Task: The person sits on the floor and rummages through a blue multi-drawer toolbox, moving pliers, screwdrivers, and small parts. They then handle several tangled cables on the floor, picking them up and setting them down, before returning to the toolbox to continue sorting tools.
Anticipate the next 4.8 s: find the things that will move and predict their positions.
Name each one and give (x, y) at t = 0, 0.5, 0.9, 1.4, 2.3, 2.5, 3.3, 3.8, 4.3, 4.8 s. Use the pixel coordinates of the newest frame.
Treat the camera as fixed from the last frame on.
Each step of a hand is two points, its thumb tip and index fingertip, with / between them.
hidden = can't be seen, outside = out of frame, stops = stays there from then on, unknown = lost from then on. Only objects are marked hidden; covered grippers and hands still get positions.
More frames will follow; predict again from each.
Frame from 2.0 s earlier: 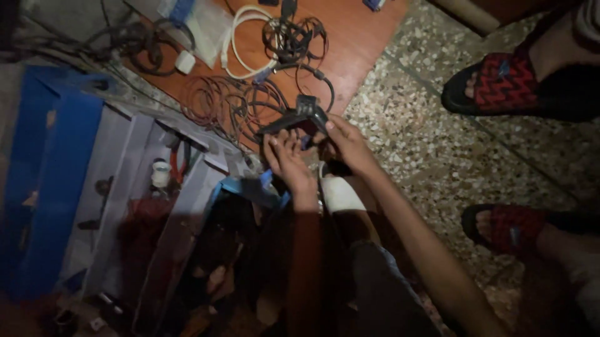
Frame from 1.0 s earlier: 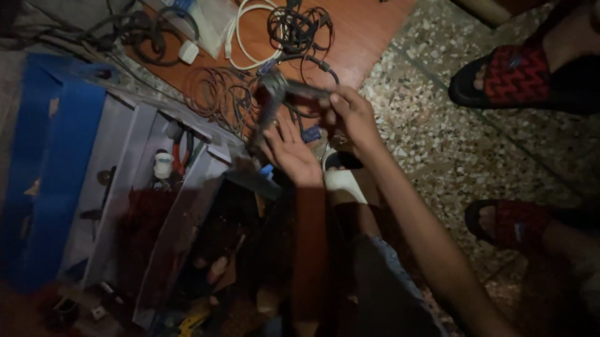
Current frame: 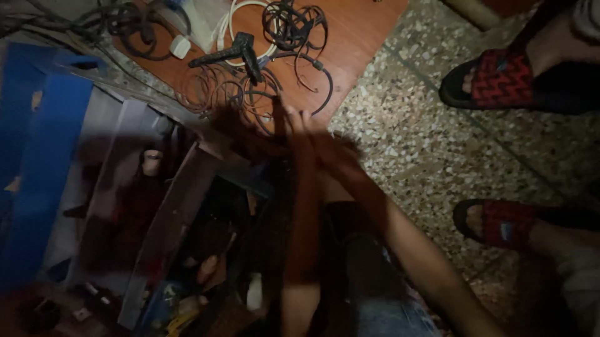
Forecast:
left hand: (295, 113)/(288, 102) (287, 108)/(280, 96) (283, 105)/(277, 91) (306, 123)/(283, 115) (318, 138)/(308, 120) (318, 137)/(304, 118) (326, 144)/(307, 122) (296, 173)/(273, 138) (94, 304)/(54, 310) (144, 299)/(120, 297)
right hand: (305, 117)/(292, 113) (305, 120)/(291, 120) (298, 113)/(280, 114) (309, 120)/(311, 101) (350, 136)/(353, 129) (354, 125)/(352, 123) (329, 112)/(329, 100) (134, 215)/(116, 163) outside/(77, 310) outside

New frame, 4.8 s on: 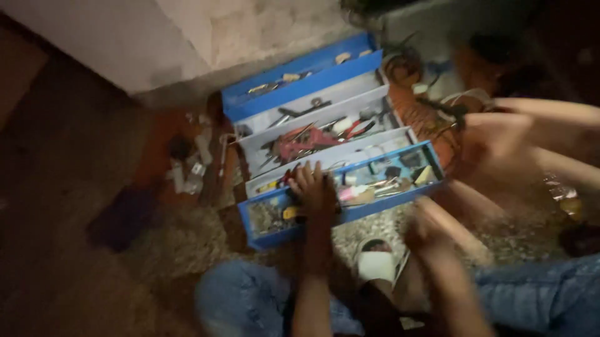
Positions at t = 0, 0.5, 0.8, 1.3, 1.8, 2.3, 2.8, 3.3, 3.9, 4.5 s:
left hand: (331, 179)/(318, 167) (320, 186)/(310, 181) (320, 183)/(309, 177) (320, 185)/(311, 176) (326, 184)/(313, 174) (327, 184)/(315, 177) (314, 171)/(306, 179) (312, 171)/(287, 152) (312, 171)/(292, 153) (311, 155)/(294, 137)
right hand: (371, 181)/(396, 162) (403, 267)/(401, 254) (332, 189)/(338, 186) (329, 182)/(336, 156) (331, 180)/(342, 152) (330, 177)/(341, 172) (326, 165)/(340, 162) (327, 166)/(334, 138) (329, 166)/(334, 149) (330, 163)/(337, 157)

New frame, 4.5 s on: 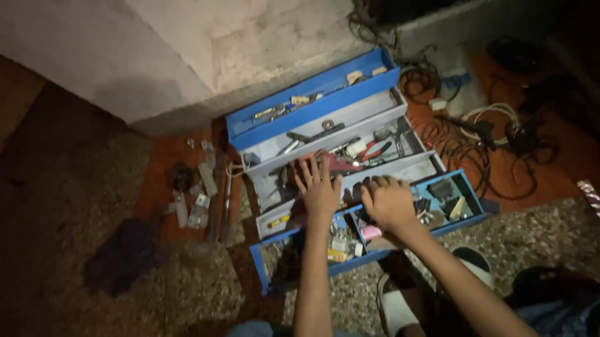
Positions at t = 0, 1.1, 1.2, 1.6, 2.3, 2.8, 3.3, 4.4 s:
left hand: (340, 177)/(322, 158) (341, 179)/(322, 161) (341, 178)/(322, 160) (342, 180)/(322, 161) (341, 184)/(322, 166) (339, 184)/(321, 167) (332, 189)/(321, 182) (346, 184)/(336, 175)
right hand: (363, 189)/(369, 182) (366, 160)/(365, 153) (365, 158)/(366, 149) (378, 153)/(381, 143) (397, 196)/(402, 183) (350, 185)/(350, 158) (358, 198)/(357, 195) (340, 169)/(343, 170)

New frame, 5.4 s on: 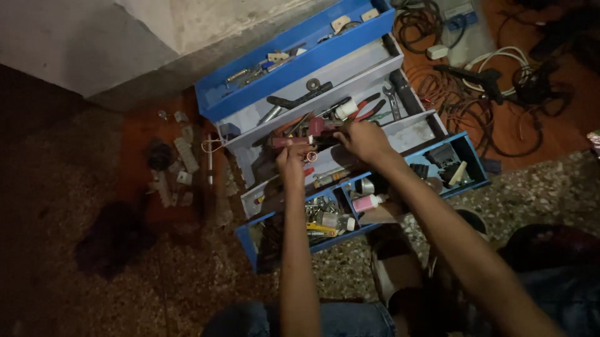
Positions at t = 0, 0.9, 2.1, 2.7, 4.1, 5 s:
white connector with red wire: (310, 148) (321, 149) (344, 109) hidden hidden hidden
left hand: (289, 141)/(306, 145) (306, 144)/(306, 148) (298, 141)/(313, 150) (326, 152)/(326, 154) (338, 169)/(316, 142) (339, 169)/(317, 144)
right hand: (336, 136)/(343, 134) (329, 150)/(327, 148) (353, 105)/(353, 99) (345, 139)/(347, 135) (332, 137)/(343, 131) (330, 142)/(350, 122)

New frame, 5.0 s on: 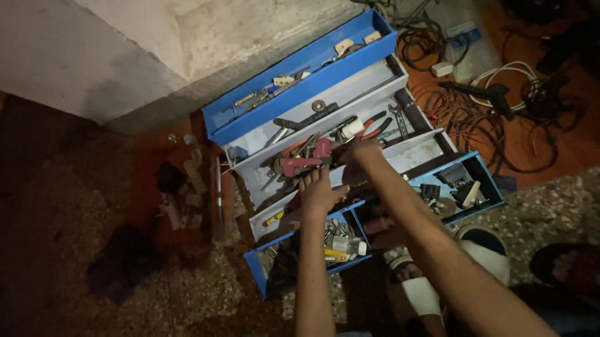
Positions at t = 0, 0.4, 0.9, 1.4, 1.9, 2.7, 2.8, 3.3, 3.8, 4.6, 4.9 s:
red pipe wrench: (315, 157) (314, 159) (313, 156) (314, 154) (312, 153) (310, 159) (309, 159) (303, 167) (300, 170) (322, 169) (322, 169)
left hand: (347, 189)/(324, 163) (348, 189)/(326, 163) (350, 188)/(325, 162) (350, 187)/(324, 161) (349, 187)/(324, 162) (347, 183)/(325, 164) (347, 182)/(325, 164) (348, 184)/(324, 163) (349, 185)/(324, 165) (326, 172)/(320, 170) (307, 198)/(303, 204)
right hand: (338, 161)/(359, 140) (346, 163)/(358, 145) (348, 159)/(353, 152) (346, 155)/(351, 147) (345, 145)/(343, 137) (323, 153)/(336, 160) (324, 152)/(338, 161) (325, 163)/(321, 156) (322, 157)/(320, 138) (369, 198)/(374, 188) (370, 197)/(373, 187)

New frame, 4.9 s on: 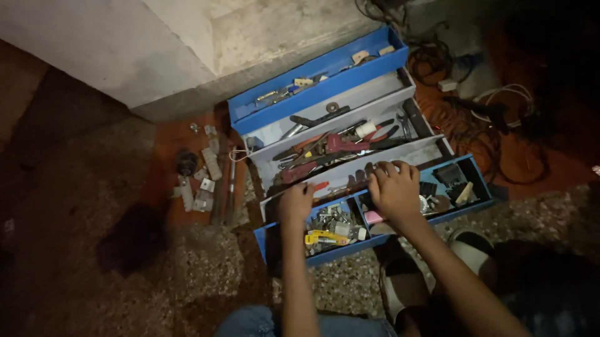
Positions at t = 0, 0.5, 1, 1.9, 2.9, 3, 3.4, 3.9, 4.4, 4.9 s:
metal file and screwdriver bunch: hidden (336, 189) (341, 189) (344, 173) (340, 169) (338, 171) (336, 174) (334, 176) (335, 177) (339, 173)
left hand: (315, 182)/(310, 189) (324, 196)/(321, 190) (327, 192)/(334, 186) (337, 180)/(334, 174) (303, 160)/(309, 155) (304, 162)/(310, 157) (303, 162)/(309, 160) (304, 163)/(311, 171) (303, 161)/(309, 167) (314, 161)/(312, 169)

